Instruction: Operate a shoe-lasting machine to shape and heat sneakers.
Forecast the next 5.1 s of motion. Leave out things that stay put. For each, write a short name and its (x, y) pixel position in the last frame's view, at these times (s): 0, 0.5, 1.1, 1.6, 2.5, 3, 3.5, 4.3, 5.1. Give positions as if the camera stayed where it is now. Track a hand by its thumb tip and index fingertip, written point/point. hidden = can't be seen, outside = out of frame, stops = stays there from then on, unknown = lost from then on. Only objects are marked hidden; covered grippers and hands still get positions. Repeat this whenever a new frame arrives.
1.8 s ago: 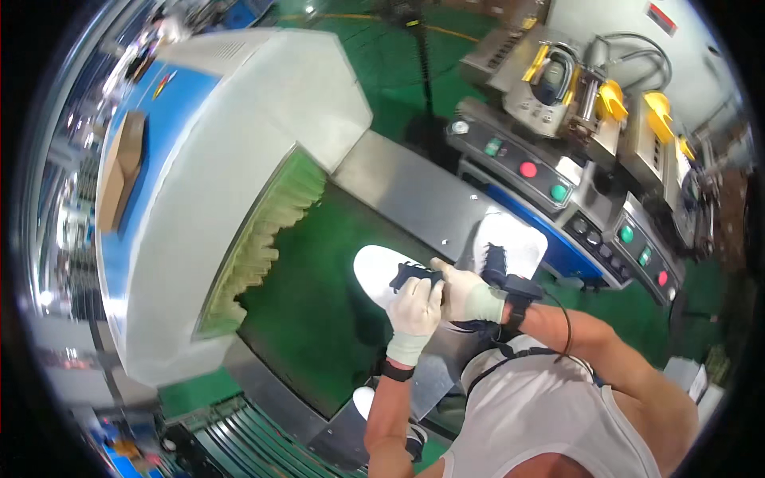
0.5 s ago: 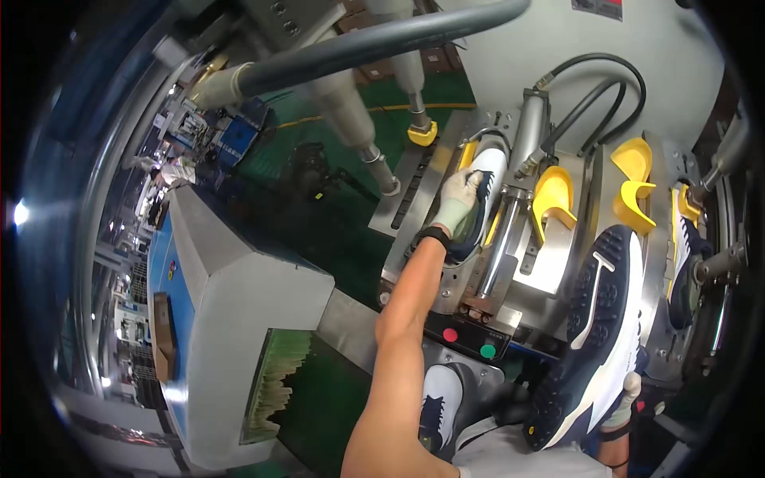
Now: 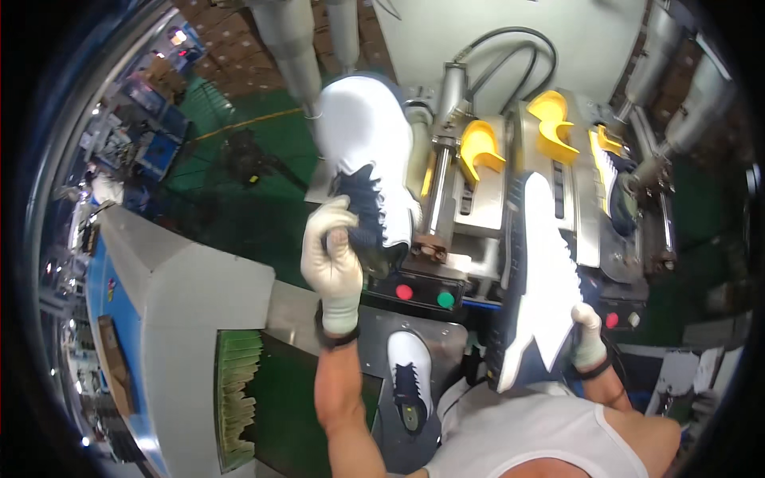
white and navy sneaker: (538, 287) (416, 224) (407, 168) (452, 121) (399, 154) (402, 154) (401, 159) stops
white and navy sneaker: (368, 173) (346, 402) (384, 419) (385, 409) (366, 412) (366, 412) (366, 412) (366, 412) (385, 422)
left hand: (341, 224)/(350, 220) (330, 412)/(336, 409) (381, 428)/(386, 427) (383, 426)/(384, 424) (417, 203)/(390, 180) (412, 204)/(384, 174) (405, 204)/(384, 186) (360, 369)/(339, 360) (399, 443)/(369, 441)
right hand: (574, 308)/(551, 294) (452, 203)/(444, 194) (403, 137)/(406, 128) (441, 112)/(429, 108) (380, 166)/(412, 152) (386, 164)/(425, 154) (390, 173)/(409, 166) (389, 172)/(431, 140) (441, 354)/(444, 317)

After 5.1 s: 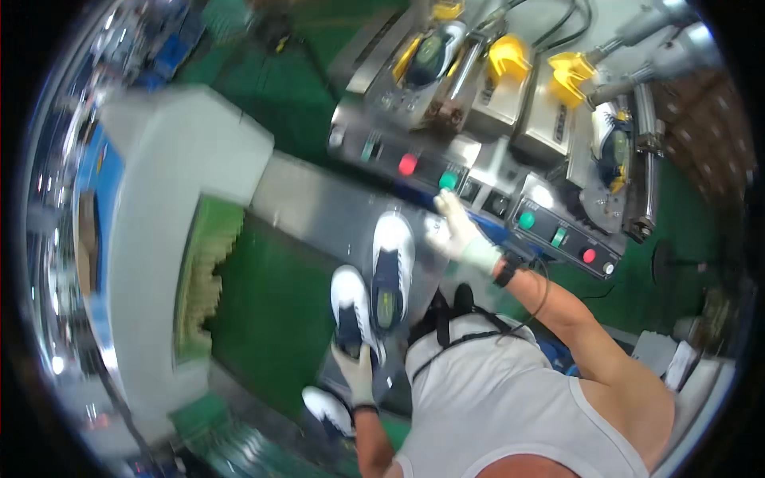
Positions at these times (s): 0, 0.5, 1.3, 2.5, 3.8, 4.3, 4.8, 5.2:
white and navy sneaker: (354, 315) (347, 317) (335, 331) (661, 421) hidden hidden hidden hidden
white and navy sneaker: (391, 270) (391, 270) (397, 281) (614, 473) hidden hidden hidden hidden
left hand: (363, 348)/(331, 343) (378, 342)/(349, 338) (341, 338)/(331, 333) (652, 410)/(667, 394) (474, 314)/(454, 282) (302, 342)/(289, 336) (209, 313)/(203, 314) (208, 321)/(202, 323)
right hand: (429, 240)/(438, 200) (430, 311)/(445, 277) (401, 290)/(411, 285) (615, 465)/(603, 475) (582, 347)/(586, 328) (487, 320)/(494, 304) (299, 287)/(286, 269) (307, 298)/(288, 279)

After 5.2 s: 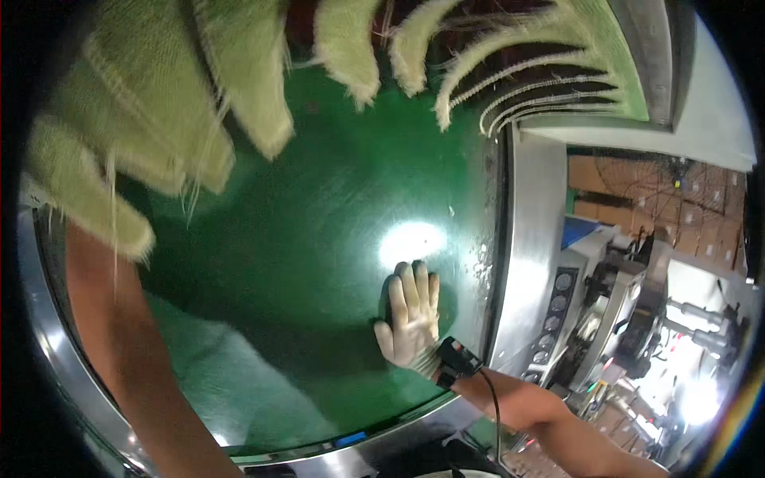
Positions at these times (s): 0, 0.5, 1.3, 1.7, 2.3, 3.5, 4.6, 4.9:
white and navy sneaker: (651, 317) (651, 317) (651, 317) (651, 317) (651, 317) (651, 317) (633, 292) (629, 295)
white and navy sneaker: hidden hidden hidden hidden (224, 191) outside (587, 409) (590, 403)
left hand: (114, 73)/(103, 62) outside outside outside (238, 266)/(220, 241) outside/(517, 467) (639, 285)/(635, 276) (636, 285)/(636, 285)
right hand: (377, 324)/(396, 277) (370, 327)/(385, 279) (376, 327)/(391, 283) (378, 328)/(391, 283) (382, 318)/(399, 272) (482, 475)/(507, 451) (580, 438)/(579, 414) (586, 427)/(581, 406)

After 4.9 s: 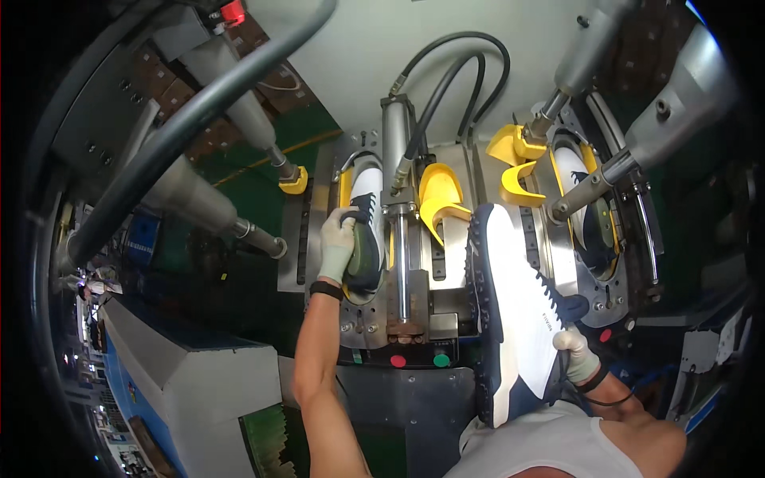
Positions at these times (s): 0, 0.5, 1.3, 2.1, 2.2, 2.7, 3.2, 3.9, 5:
white and navy sneaker: (365, 229) (358, 238) (365, 228) (355, 449) (381, 453) (424, 453) (420, 460) stops
white and navy sneaker: (520, 317) (508, 342) (526, 318) (368, 303) (345, 270) (381, 205) (359, 234) (329, 209) (346, 216)
left hand: (349, 218)/(352, 210) (326, 264)/(306, 239) (351, 192)/(347, 200) (341, 459)/(351, 453) (370, 455)/(378, 453) (423, 456)/(424, 456) (376, 294)/(330, 270) (325, 221)/(313, 211) (353, 238)/(320, 236)
right hand: (555, 345)/(533, 315) (547, 361)/(519, 337) (560, 344)/(538, 318) (379, 284)/(374, 279) (342, 244)/(348, 240) (351, 183)/(358, 183) (340, 219)/(357, 214) (294, 202)/(340, 186) (351, 200)/(361, 211)

